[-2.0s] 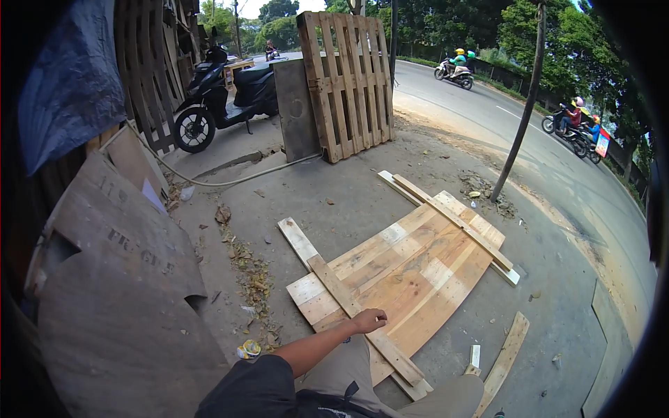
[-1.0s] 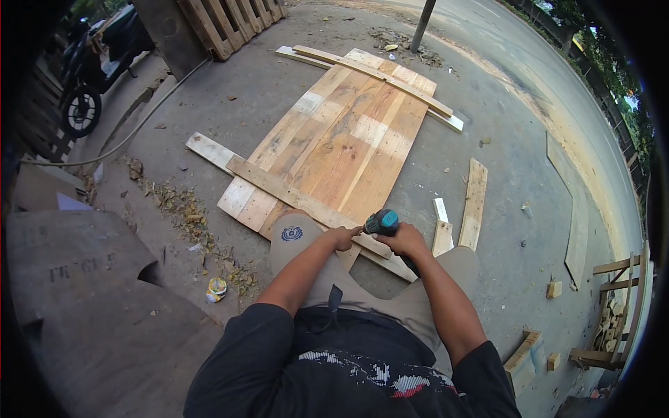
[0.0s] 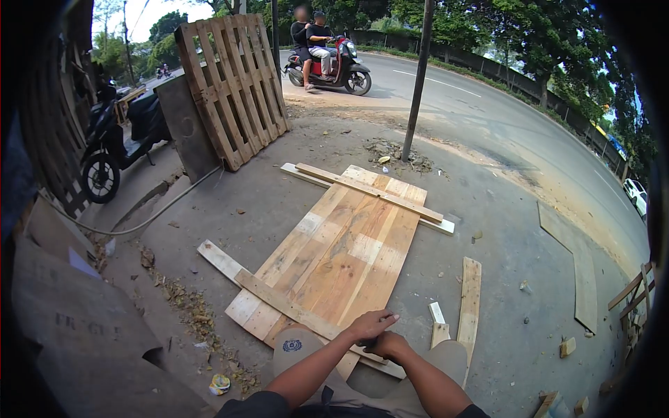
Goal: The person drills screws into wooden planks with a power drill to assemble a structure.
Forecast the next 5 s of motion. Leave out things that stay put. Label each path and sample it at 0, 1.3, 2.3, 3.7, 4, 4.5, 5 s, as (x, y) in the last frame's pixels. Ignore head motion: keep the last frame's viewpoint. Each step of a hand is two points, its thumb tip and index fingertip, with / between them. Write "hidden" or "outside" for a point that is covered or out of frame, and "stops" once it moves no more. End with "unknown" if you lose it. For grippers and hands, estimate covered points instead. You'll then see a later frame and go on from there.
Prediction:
teal and black cordless drill: (376, 332) (380, 334) (380, 333) (361, 345) stops
left hand: (391, 317)/(387, 316) (395, 329)/(382, 323) (393, 332)/(381, 325) (357, 352)/(358, 342) (355, 350)/(354, 344) stops

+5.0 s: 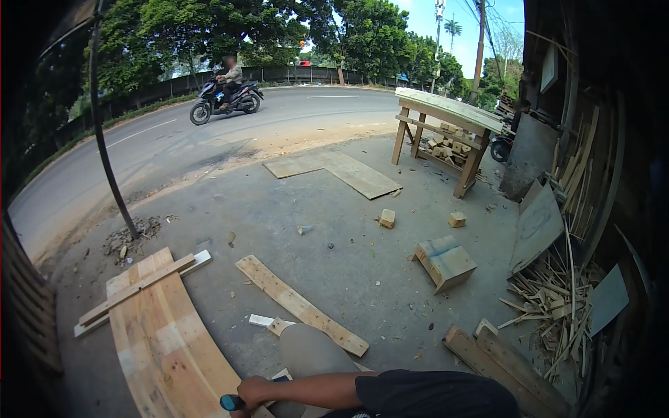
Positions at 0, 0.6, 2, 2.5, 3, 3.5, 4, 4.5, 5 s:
teal and black cordless drill: (232, 402) (226, 409) (183, 417) outside outside (171, 413) (168, 415) stops
left hand: (253, 401)/(249, 401) (254, 401)/(250, 400) outside outside outside stops
right hand: (254, 406)/(253, 399) (249, 407)/(243, 402) outside outside outside/(177, 417) (174, 415)/(171, 412) outside/(172, 413) unknown

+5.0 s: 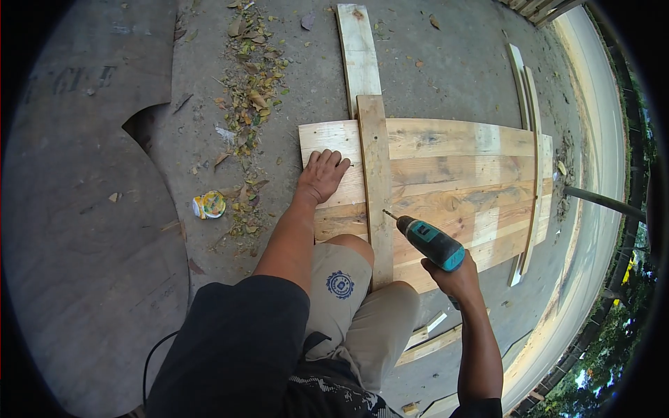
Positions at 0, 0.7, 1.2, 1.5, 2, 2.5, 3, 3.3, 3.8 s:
teal and black cordless drill: (434, 246) (438, 251) (439, 250) (444, 251) (440, 250) (442, 171) (432, 154) (425, 147) (418, 136)
right hand: (425, 262)/(436, 254) (425, 268)/(436, 263) (427, 266)/(438, 259) (430, 266)/(438, 256) (426, 267)/(437, 258) (420, 188)/(427, 190) (412, 170)/(421, 173) (416, 169)/(427, 165) (425, 163)/(430, 154)

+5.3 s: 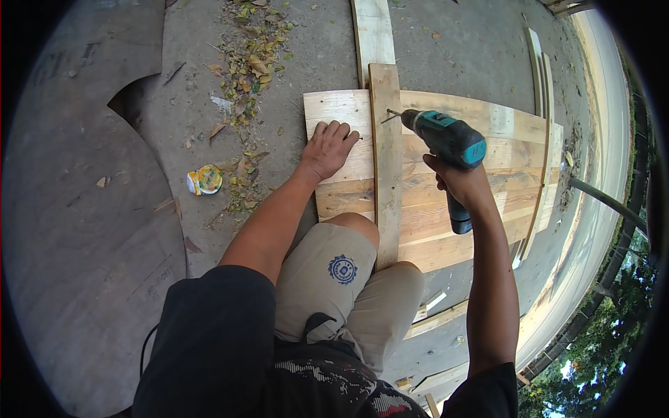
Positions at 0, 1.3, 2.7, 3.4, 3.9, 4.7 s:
teal and black cordless drill: (451, 141) (447, 157) (551, 373) (493, 240) (459, 158) (454, 119)
small dark screws: (360, 138) (358, 147) (424, 253) (364, 131) (356, 115) (359, 115)
left hand: (345, 143)/(353, 136) (346, 152)/(350, 143) (423, 234)/(429, 243) (366, 136)/(366, 134) (347, 125)/(351, 117) (346, 126)/(352, 117)
right hand: (426, 158)/(434, 162) (444, 156)/(452, 152) (538, 373)/(543, 347) (470, 242)/(465, 238) (437, 161)/(435, 164) (435, 140)/(444, 134)

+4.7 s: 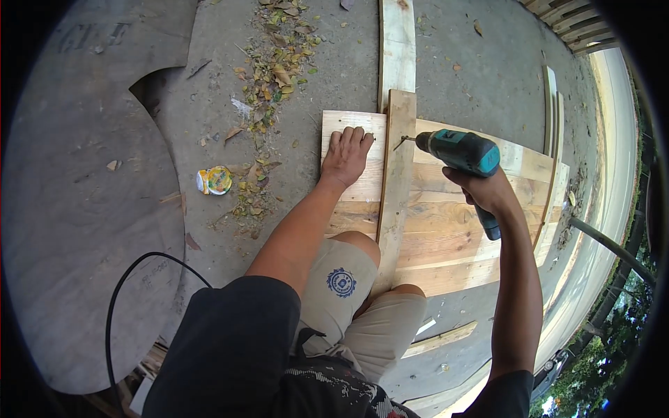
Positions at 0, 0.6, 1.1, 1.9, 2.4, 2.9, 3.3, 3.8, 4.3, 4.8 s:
teal and black cordless drill: (465, 155) (464, 156) (484, 163) (511, 173) (517, 183) (541, 246) outside outside (502, 404) (429, 410)
small dark screws: (374, 139) (374, 139) (375, 138) (374, 139) (373, 139) (374, 139) (380, 139) (424, 218) (410, 160) (334, 172)
left hand: (360, 148)/(367, 140) (362, 149)/(369, 139) (362, 148)/(368, 140) (362, 148)/(369, 139) (362, 147)/(368, 140) (362, 146)/(368, 137) (376, 146)/(381, 137) (426, 197)/(429, 208) (416, 157)/(407, 172) (391, 144)/(387, 141)
right hand: (445, 174)/(454, 168) (447, 178)/(458, 183) (452, 179)/(462, 184) (459, 184)/(468, 190) (461, 187)/(471, 193) (451, 198)/(460, 201) (454, 275)/(458, 271) (455, 324)/(457, 321) (451, 333)/(452, 332) (409, 378)/(407, 379)

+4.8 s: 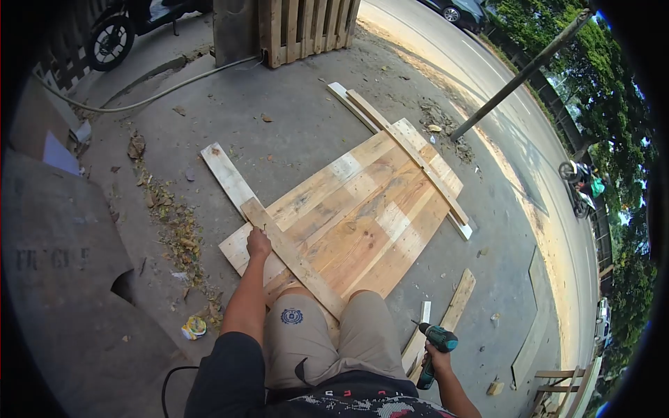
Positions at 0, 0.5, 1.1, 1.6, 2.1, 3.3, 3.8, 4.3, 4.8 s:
teal and black cordless drill: (439, 340) (436, 374) (423, 411) (406, 411) outside outside (414, 413) hidden hidden
narrow wooden batten: (294, 262) (294, 262) (294, 262) (294, 262) (307, 280) (465, 326) (456, 325) stops
small dark screws: (244, 270) (220, 306) (240, 324) (251, 314) hidden hidden hidden hidden hidden
left hand: (262, 233)/(261, 233) (220, 304)/(220, 307) (242, 319)/(243, 307) (252, 314)/(255, 305) (241, 342)/(240, 344) (238, 335)/(236, 340) (245, 325)/(246, 330) (278, 292)/(266, 283) (272, 293)/(262, 283)
right hand: (425, 343)/(428, 346) (407, 356)/(406, 354) (386, 396)/(388, 395) (371, 409)/(387, 404) (388, 357)/(399, 348) (434, 384)/(451, 386) (370, 404)/(389, 401) (408, 399)/(411, 397) (432, 356)/(437, 360)

